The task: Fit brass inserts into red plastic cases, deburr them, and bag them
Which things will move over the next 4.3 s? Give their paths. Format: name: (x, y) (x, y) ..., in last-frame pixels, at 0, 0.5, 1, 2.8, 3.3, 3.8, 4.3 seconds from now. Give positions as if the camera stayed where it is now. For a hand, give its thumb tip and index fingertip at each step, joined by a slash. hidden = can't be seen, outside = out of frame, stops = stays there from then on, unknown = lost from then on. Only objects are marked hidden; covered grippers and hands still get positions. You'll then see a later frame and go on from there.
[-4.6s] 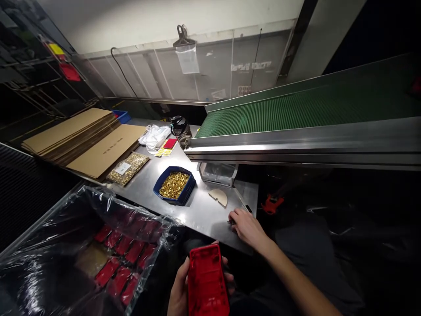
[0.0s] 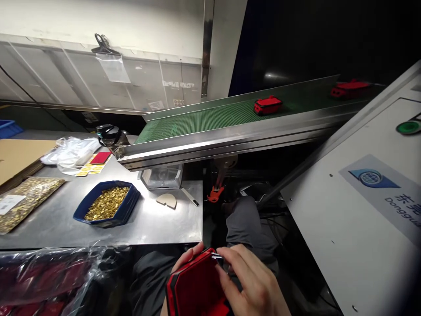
red plastic case with black trim: (196, 290) (200, 285) (189, 275) (145, 253) (123, 264) (132, 259) (136, 259)
metal nail clipper: (218, 257) (219, 251) (215, 249) (175, 209) (177, 220) (175, 232) (177, 235)
left hand: (179, 272)/(188, 258) (186, 262)/(192, 248) (169, 281)/(181, 246) (99, 270)/(134, 239) (76, 283)/(127, 241) (93, 268)/(137, 231) (119, 272)/(142, 232)
right hand: (223, 265)/(216, 253) (223, 254)/(216, 254) (219, 263)/(211, 254) (185, 219)/(187, 220) (178, 226)/(177, 225) (183, 241)/(174, 232) (185, 241)/(178, 239)

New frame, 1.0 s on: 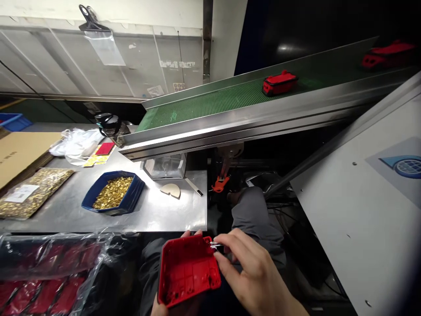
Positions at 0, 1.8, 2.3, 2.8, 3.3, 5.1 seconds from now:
red plastic case with black trim: (189, 269) (146, 244) (122, 255) (129, 252) (134, 252) hidden
metal nail clipper: (216, 245) (177, 200) (179, 211) (174, 226) (177, 229) hidden
left hand: (168, 274)/(182, 238) (101, 259)/(135, 230) (76, 273)/(126, 232) (88, 261)/(136, 223) (114, 266)/(141, 224) unknown
right hand: (222, 258)/(213, 248) (187, 210)/(189, 211) (179, 217)/(179, 215) (183, 234)/(173, 225) (185, 234)/(178, 231) (165, 193)/(168, 188)

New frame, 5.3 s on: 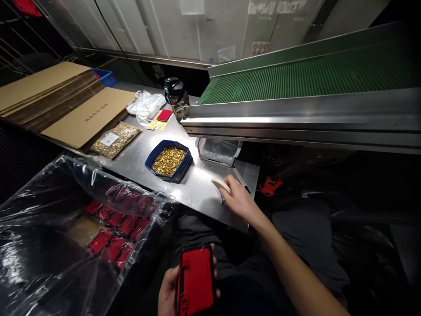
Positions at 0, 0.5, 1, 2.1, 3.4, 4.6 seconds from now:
red plastic case with black trim: (197, 281) (248, 277) (243, 281) (229, 297) (219, 312) (218, 307)
beige half-round deburring pad: (221, 186) (255, 262) (257, 281) (235, 311) (235, 304) (233, 292)
left hand: (184, 265)/(205, 252) (238, 288)/(230, 273) (235, 277)/(245, 262) (225, 263)/(228, 261) (217, 270)/(229, 275) (215, 268)/(226, 272)
right hand: (223, 191)/(225, 191) (256, 254)/(238, 251) (261, 294)/(250, 270) outside outside outside

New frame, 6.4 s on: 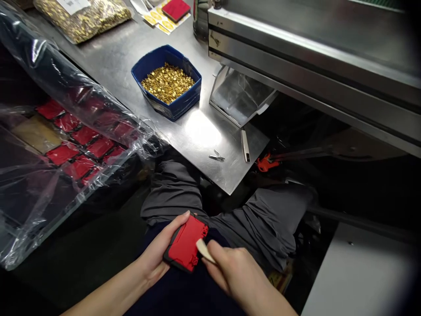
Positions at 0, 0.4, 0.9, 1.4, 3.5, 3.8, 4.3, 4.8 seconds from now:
red plastic case with black trim: (187, 242) (184, 241) (161, 233) hidden (186, 166) (188, 141) stops
beige half-round deburring pad: (205, 250) (203, 233) (205, 148) (208, 128) stops
left hand: (190, 211)/(200, 220) (189, 213)/(198, 222) (165, 211)/(168, 205) unknown
right hand: (203, 252)/(206, 254) (202, 250)/(204, 253) (205, 146)/(209, 154) (276, 169)/(271, 155) (269, 167)/(270, 154) (276, 169)/(279, 162) unknown

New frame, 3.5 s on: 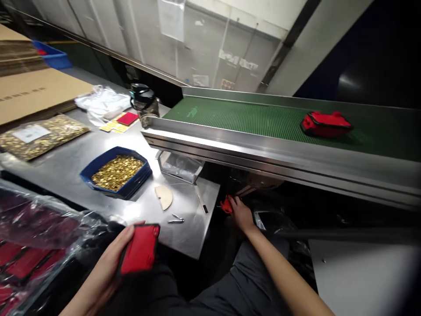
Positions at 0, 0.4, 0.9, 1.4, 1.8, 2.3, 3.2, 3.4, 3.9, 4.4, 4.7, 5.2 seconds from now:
red plastic case with black trim: (140, 249) (143, 218) (143, 217) (143, 217) (143, 217) (143, 217) (143, 217) (145, 215) (142, 299) (143, 293) (152, 286) (158, 280)
small clear plastic bag: hidden hidden hidden (158, 167) (235, 254) (254, 275) (98, 305) (107, 292) (127, 282) (135, 279) (130, 281) (150, 273)
left hand: (137, 228)/(143, 225) (138, 203)/(140, 203) (129, 222)/(125, 211) (118, 228)/(125, 209) (224, 251)/(222, 258) (254, 313)/(239, 299) outside (101, 315)/outside (116, 289)/outside (123, 283)/(127, 282) (119, 294)/(127, 287) (127, 288)/(135, 285)
right hand: (232, 210)/(228, 198) (236, 211)/(236, 203) unknown

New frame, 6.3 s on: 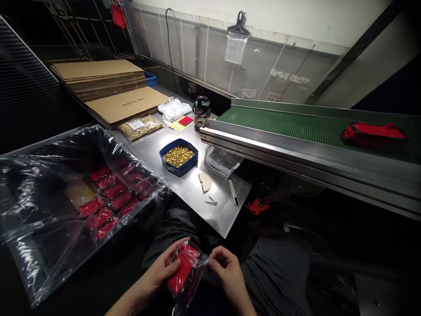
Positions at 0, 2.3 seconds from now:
left hand: (180, 261)/(189, 240) (95, 167)/(95, 171)
right hand: (207, 260)/(209, 261) (177, 151)/(175, 153)

